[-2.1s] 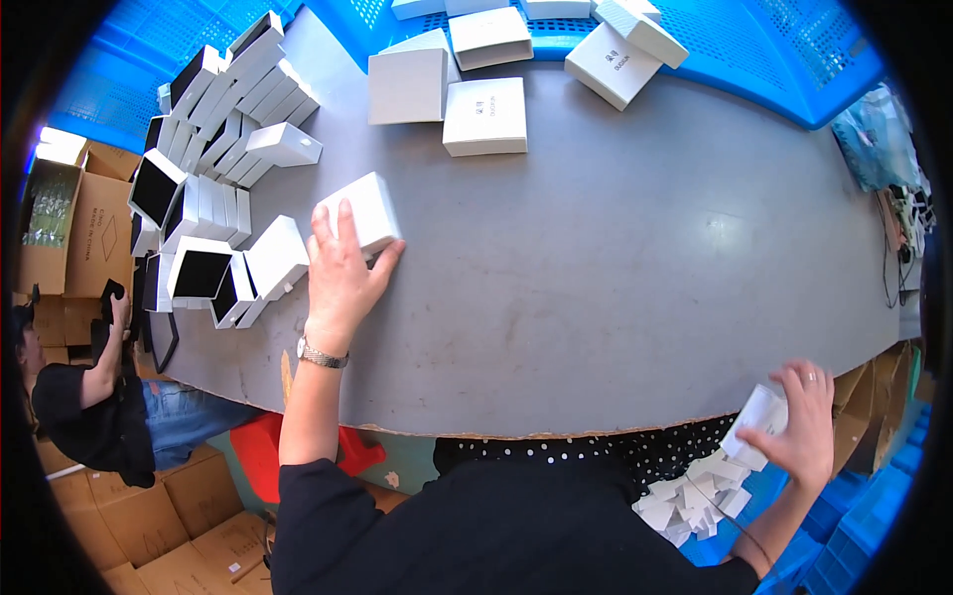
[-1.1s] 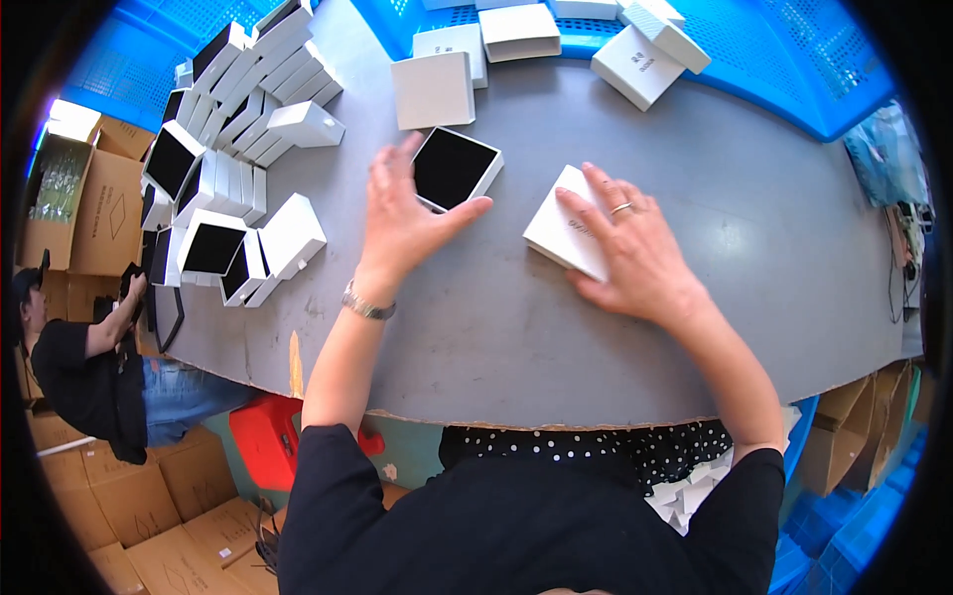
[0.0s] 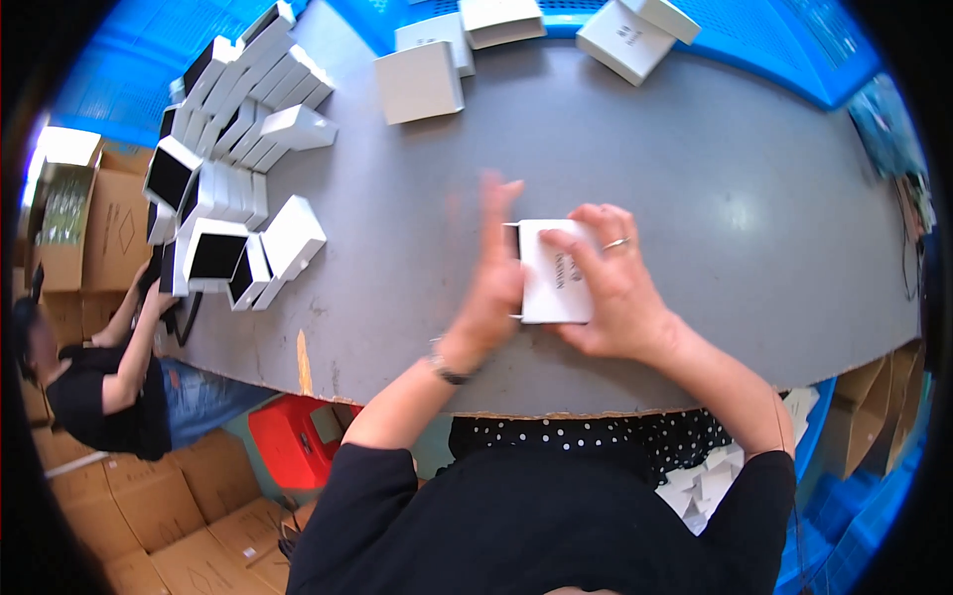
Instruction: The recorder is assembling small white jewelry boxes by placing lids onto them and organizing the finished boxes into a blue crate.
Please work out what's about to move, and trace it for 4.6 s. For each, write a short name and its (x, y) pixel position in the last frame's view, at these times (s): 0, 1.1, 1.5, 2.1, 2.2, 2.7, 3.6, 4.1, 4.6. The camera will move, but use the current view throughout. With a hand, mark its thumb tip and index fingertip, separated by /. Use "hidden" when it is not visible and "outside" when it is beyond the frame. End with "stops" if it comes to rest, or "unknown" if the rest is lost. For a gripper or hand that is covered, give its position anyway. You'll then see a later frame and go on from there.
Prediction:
white box tray with black lining: (292, 237) (405, 261) (462, 219) (534, 257) (538, 266) hidden hidden hidden hidden
white printed box sleeve: (418, 82) (580, 178) (622, 186) (597, 241) (604, 253) (551, 317) hidden hidden hidden
left hand: (555, 288)/(499, 176) (423, 309)/(418, 238) (418, 203)/(432, 174) (525, 303)/(520, 203) (521, 314)/(529, 211) (489, 313)/(477, 196) (557, 260)/(571, 237) (547, 275)/(558, 250) (566, 290)/(573, 261)
right hand: (563, 314)/(544, 235) (615, 218)/(603, 116) (675, 249)/(681, 172) (599, 278)/(585, 187) (600, 291)/(579, 201) (517, 335)/(514, 268) (777, 390)/(788, 380) (750, 446)/(766, 416) (721, 510)/(735, 502)

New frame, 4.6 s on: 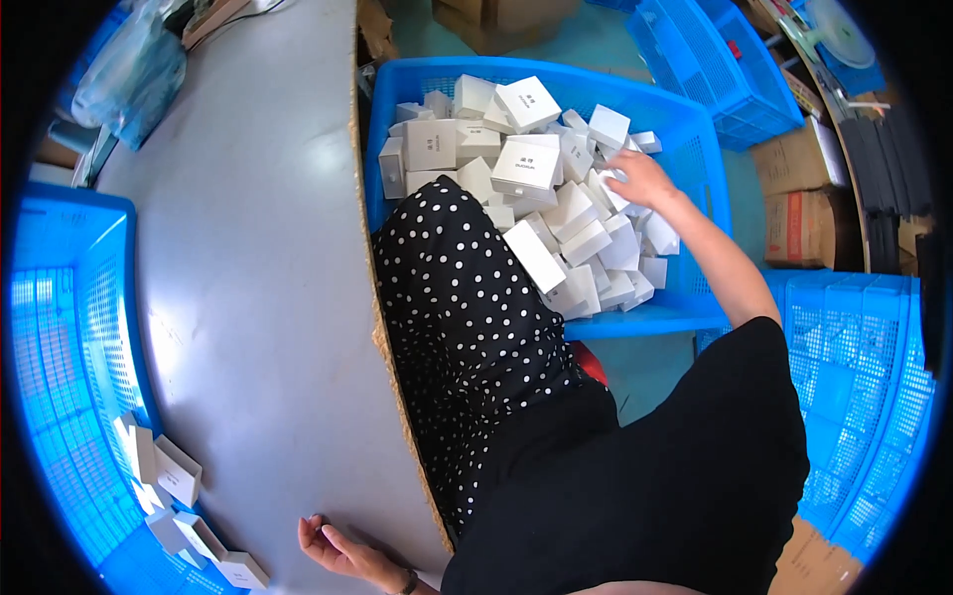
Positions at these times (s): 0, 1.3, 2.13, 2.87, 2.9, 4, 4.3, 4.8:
blue plastic crate of boxes: (548, 193) (538, 200) (564, 204) (555, 200) (555, 200) (519, 235) (529, 232) (553, 220)
closed white jewelry box: (535, 256) (535, 256) (535, 256) (535, 256) (535, 256) (509, 288) (590, 231) (667, 151)
left hand: (319, 528)/(301, 518) (356, 308)/(344, 274) (346, 240)/(328, 254) (350, 239)/(328, 252) (351, 240)/(329, 251) (464, 289)/(426, 281) (571, 230)/(544, 241) (664, 146)/(639, 163)
right hand: (602, 189)/(592, 166) (703, 246)/(728, 241) (708, 228)/(719, 240) (710, 225)/(722, 236) (711, 224)/(722, 236) (711, 223)/(728, 230) (709, 225)/(726, 229) (704, 220)/(719, 227)

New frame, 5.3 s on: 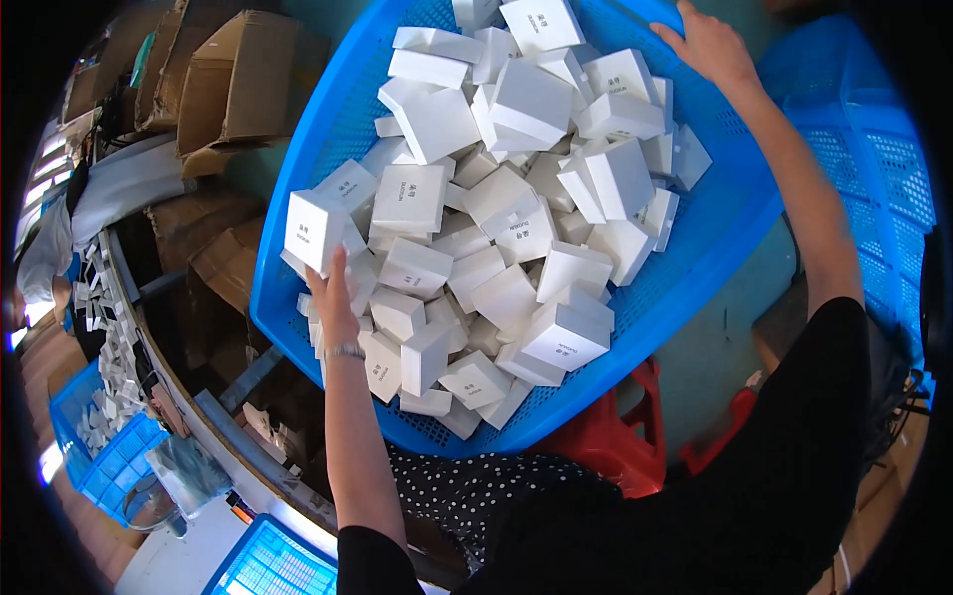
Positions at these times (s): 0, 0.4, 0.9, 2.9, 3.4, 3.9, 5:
blue plastic crate of boxes: (506, 216) (512, 221) (509, 219) hidden hidden (493, 216) (391, 550)
closed white jewelry box: (316, 232) (489, 129) (486, 148) (486, 148) (486, 148) (486, 148) hidden
closed white jewelry box: (567, 335) (567, 335) (604, 291) hidden hidden hidden hidden
closed white jewelry box: hidden hidden hidden (346, 326) (368, 324) (360, 336) hidden
left hand: (348, 245)/(319, 250) (577, 213)/(504, 151) (592, 301)/(569, 267) (380, 324)/(316, 299) (389, 336)/(339, 305) (363, 370)/(314, 347) (479, 592)/outside

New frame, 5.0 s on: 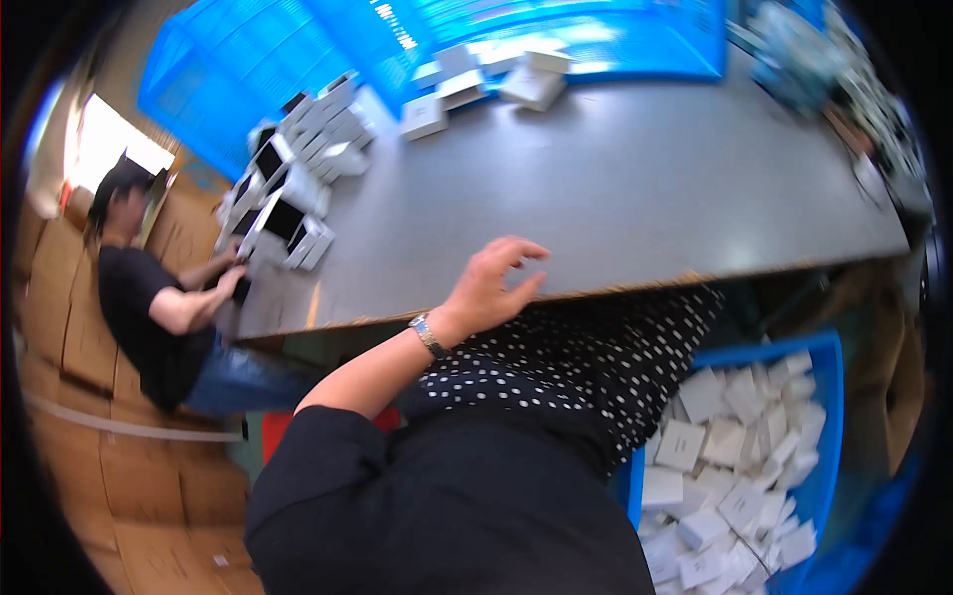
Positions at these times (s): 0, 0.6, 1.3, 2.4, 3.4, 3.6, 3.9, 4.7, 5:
white box tray with black lining: (280, 220) (280, 220) (309, 185) (450, 237) hidden hidden hidden hidden hidden
white printed box sleeve: (530, 86) (530, 86) (541, 86) (484, 212) (626, 170) stops
white box tray with black lining: (302, 241) (302, 241) (302, 241) (302, 241) (334, 202) (377, 197) (443, 231) (458, 214) (463, 230)
white printed box sleeve: (546, 59) (546, 59) (546, 59) (546, 59) (546, 59) (555, 100) (544, 125) (508, 171) (477, 187)
left hand: (538, 278)/(542, 256) (339, 247)/(314, 253) (334, 208)/(305, 200) (480, 299)/(453, 227) (358, 219)/(322, 212) (395, 239)/(371, 209) (444, 289)/(453, 232) (482, 272)/(464, 231) (475, 282)/(463, 244)
right hand: (792, 565)/(798, 570) (759, 300)/(760, 294) (551, 119)/(547, 75) (529, 275)/(495, 203) (577, 159)/(570, 107) (567, 139)/(550, 96) (536, 135)/(554, 118) (557, 219)/(505, 166) (526, 248)/(473, 192)

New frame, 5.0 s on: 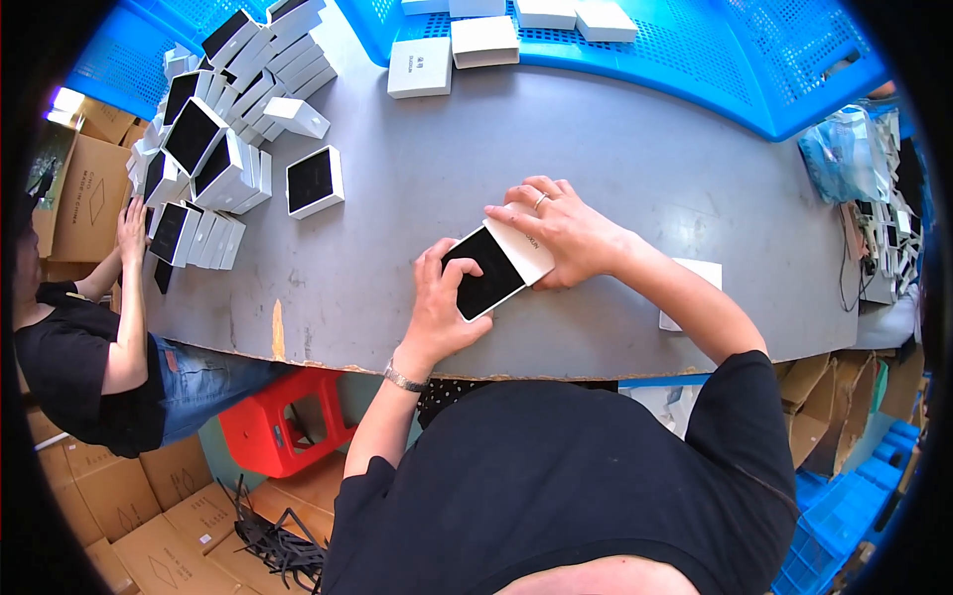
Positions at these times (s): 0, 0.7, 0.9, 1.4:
white printed box sleeve: (524, 244) (525, 258) (654, 245) hidden
white box tray with black lining: (314, 181) (314, 181) (314, 181) (367, 246)
white printed box sleeve: (420, 67) (420, 67) (420, 67) (399, 132)
left hand: (480, 309)/(473, 270) (514, 258)/(467, 189) (368, 206)/(326, 172) (396, 278)/(361, 236)
right hand: (540, 279)/(490, 205) (543, 295)/(519, 227) (604, 240)/(606, 176) (433, 156)/(399, 112)

